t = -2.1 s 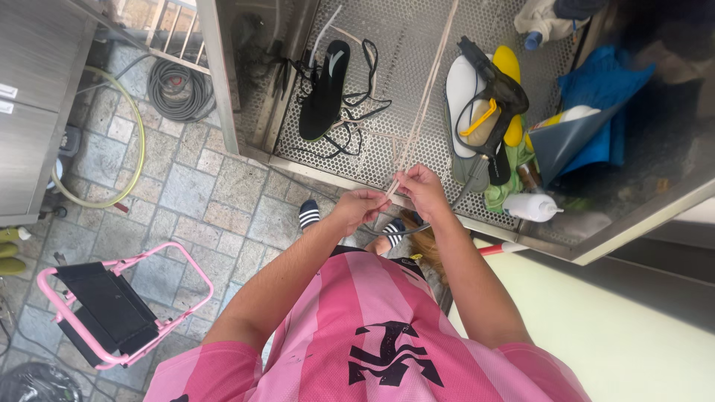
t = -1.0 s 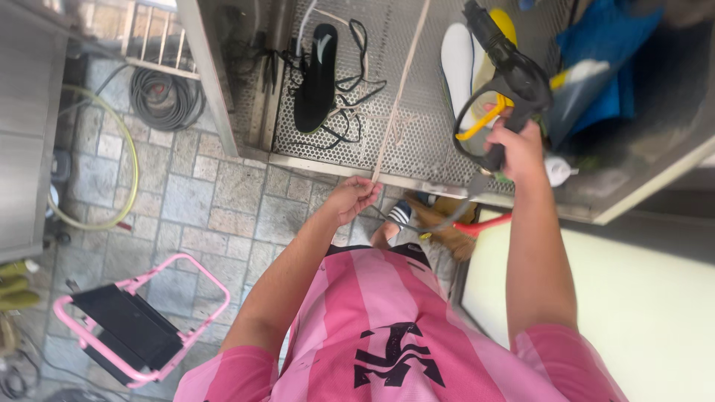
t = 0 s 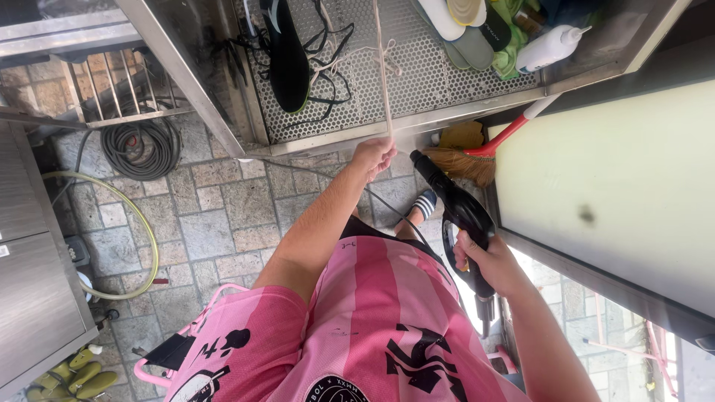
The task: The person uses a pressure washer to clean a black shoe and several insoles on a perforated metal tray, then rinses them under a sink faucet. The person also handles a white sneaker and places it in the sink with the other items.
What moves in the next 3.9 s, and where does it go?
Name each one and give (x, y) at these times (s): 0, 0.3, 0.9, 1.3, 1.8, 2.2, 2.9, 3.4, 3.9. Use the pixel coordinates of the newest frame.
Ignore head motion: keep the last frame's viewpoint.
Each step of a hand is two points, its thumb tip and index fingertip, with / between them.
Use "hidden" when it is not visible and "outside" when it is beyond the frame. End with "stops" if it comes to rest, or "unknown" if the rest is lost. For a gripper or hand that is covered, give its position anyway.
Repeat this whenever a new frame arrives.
black pressure washer gun: (465, 212) (466, 212) (467, 203) (463, 192) (458, 173) (448, 152) (433, 118) (438, 84) (451, 47)
beige shoelace: (383, 71) (385, 72) (392, 66) (391, 64) (389, 60) (387, 56) (383, 52) (388, 48) (404, 36)
left hand: (392, 139)/(394, 143) (394, 143)/(396, 145) (402, 144)/(403, 144) (402, 145)/(403, 144) (401, 147)/(401, 146) (395, 148)/(399, 149) (391, 151)/(390, 158) (397, 153)/(396, 155) (425, 141)/(428, 140)
right hand: (459, 234)/(459, 246) (460, 235)/(462, 250) (458, 223)/(459, 240) (454, 207)/(456, 222) (449, 189)/(453, 204) (440, 169)/(445, 184) (424, 133)/(432, 151) (429, 101)/(438, 121) (434, 83)/(438, 77)

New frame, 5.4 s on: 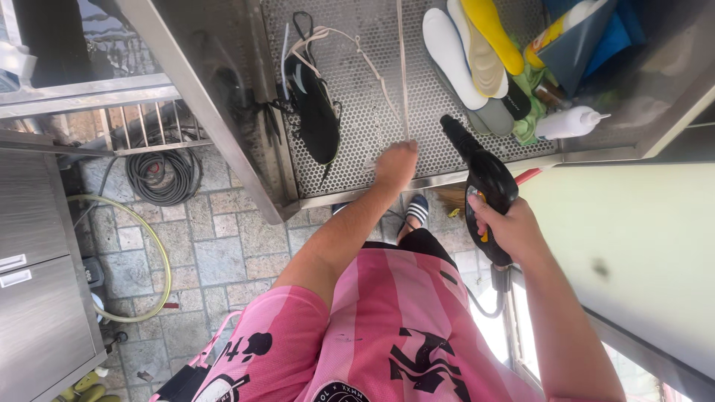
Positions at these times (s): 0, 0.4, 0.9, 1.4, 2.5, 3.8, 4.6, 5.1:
black pressure washer gun: (489, 179) (454, 134) (459, 53) outside outside (556, 82) (526, 71) (518, 4)
beige shoelace: (402, 71) (404, 69) (400, 59) (400, 53) (401, 48) (388, 17) (405, 22) (409, 13)
left hand: (408, 154)/(409, 150) (412, 165)/(412, 162) (417, 171)/(419, 158) (415, 170)/(414, 162) (414, 168)/(414, 163) (386, 68)/(390, 69) (410, 77)/(415, 79) (418, 75)/(422, 77)
right hand: (471, 200)/(478, 215) (446, 156)/(459, 180) (441, 89)/(453, 104) (436, 39)/(446, 49) outside (518, 132)/(513, 134) (485, 122)/(490, 133) (477, 58)/(483, 67)

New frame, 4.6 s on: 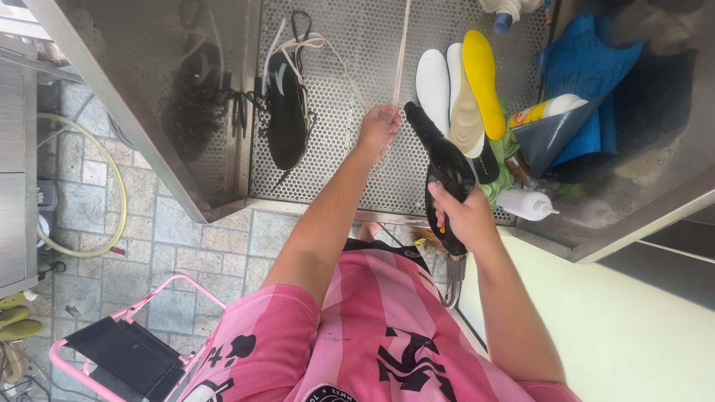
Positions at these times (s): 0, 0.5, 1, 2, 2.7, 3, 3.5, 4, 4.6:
black pressure washer gun: (449, 168) (461, 101) (481, 44) (461, 126) (465, 48) (484, 66) (486, 81) stops
beige shoelace: (402, 54) (407, 47) (408, 44) (392, 58) (400, 59) (373, 53) (356, 54) (308, 172) (320, 185)
left hand: (393, 109)/(398, 111) (400, 110)/(404, 113) (398, 107)/(400, 107) (383, 148)/(378, 142) (388, 152)/(388, 145) (358, 149)/(357, 144) (357, 209)/(362, 210) (253, 114)/(257, 105) (311, 202)/(301, 203)
right hand: (432, 186)/(435, 197) (440, 122)/(446, 132) (456, 76)/(457, 81) (441, 149)/(442, 155) (440, 70)/(442, 79) (464, 85)/(462, 89) (375, 186)/(364, 156) (340, 231)/(342, 238) (360, 157)/(361, 164)

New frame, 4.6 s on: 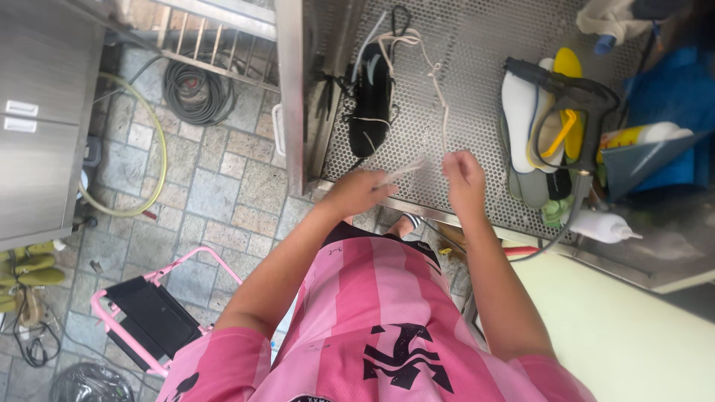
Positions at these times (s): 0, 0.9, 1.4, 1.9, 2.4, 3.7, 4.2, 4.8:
black pressure washer gun: (577, 96) (577, 96) (577, 96) (577, 96) (575, 96) (506, 210) (505, 202) (508, 196)
beige shoelace: (393, 176) (319, 162) stops
beige shoelace: (431, 69) (431, 69) (431, 69) (413, 74) (368, 83) (364, 88) stops
black insole: (370, 100) (408, 128) (472, 152) (486, 73) (486, 73) (481, 87) stops
black shoelace: (353, 164) (353, 164) (396, 112) (363, 116) (353, 103) (361, 123) stops
left hand: (392, 191)/(379, 191) (365, 167)/(358, 155) (380, 131)/(383, 122) (442, 138)/(453, 115) (372, 126)/(361, 114) (442, 156)/(461, 136) stops
right hand: (445, 154)/(444, 161) (426, 164)/(455, 142) (504, 154)/(517, 139) (536, 92)/(565, 67) (562, 142)/(604, 118) (494, 226)/(490, 237) (496, 217)/(492, 228) (498, 211)/(493, 222)

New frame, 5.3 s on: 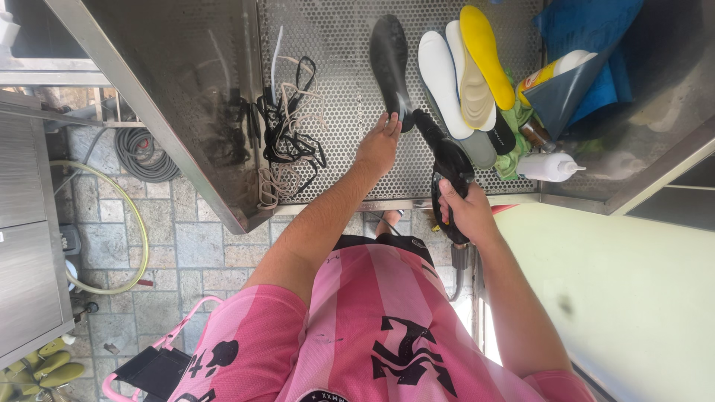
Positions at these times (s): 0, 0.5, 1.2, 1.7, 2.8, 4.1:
black pressure washer gun: (451, 163) (445, 117) (463, 155) (480, 189) (411, 130) (490, 186)
black insole: (390, 70) (389, 69) (388, 68) (414, 41) (373, 91) (393, 106)
left hand: (383, 145)/(397, 122) (386, 144)/(397, 121) (394, 119)/(406, 100) (414, 56)/(393, 46) (387, 148)/(390, 126) (398, 116)/(383, 91)
right hand: (442, 181)/(446, 193) (434, 137)/(438, 149) (457, 175)/(449, 177) (467, 219)/(464, 211) (406, 152)/(413, 165) (477, 213)/(475, 203)

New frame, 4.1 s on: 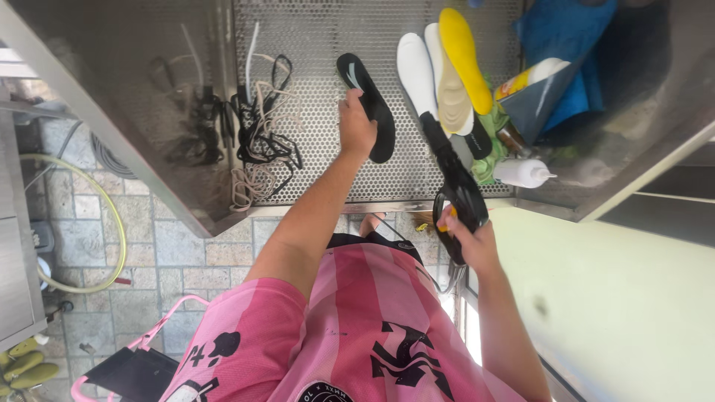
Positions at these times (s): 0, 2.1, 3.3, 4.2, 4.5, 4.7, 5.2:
black pressure washer gun: (463, 192) (456, 139) stops
beige shoelace: (266, 103) (413, 79) outside outside (373, 35) (379, 35) (372, 82)
black insole: (371, 108) (453, 77) stops
right hand: (449, 219)/(448, 208) (457, 218)/(454, 217) (429, 195)/(427, 171) (412, 149)/(403, 156) (396, 139)/(388, 144) (388, 126)/(381, 129) (380, 132)/(373, 139)

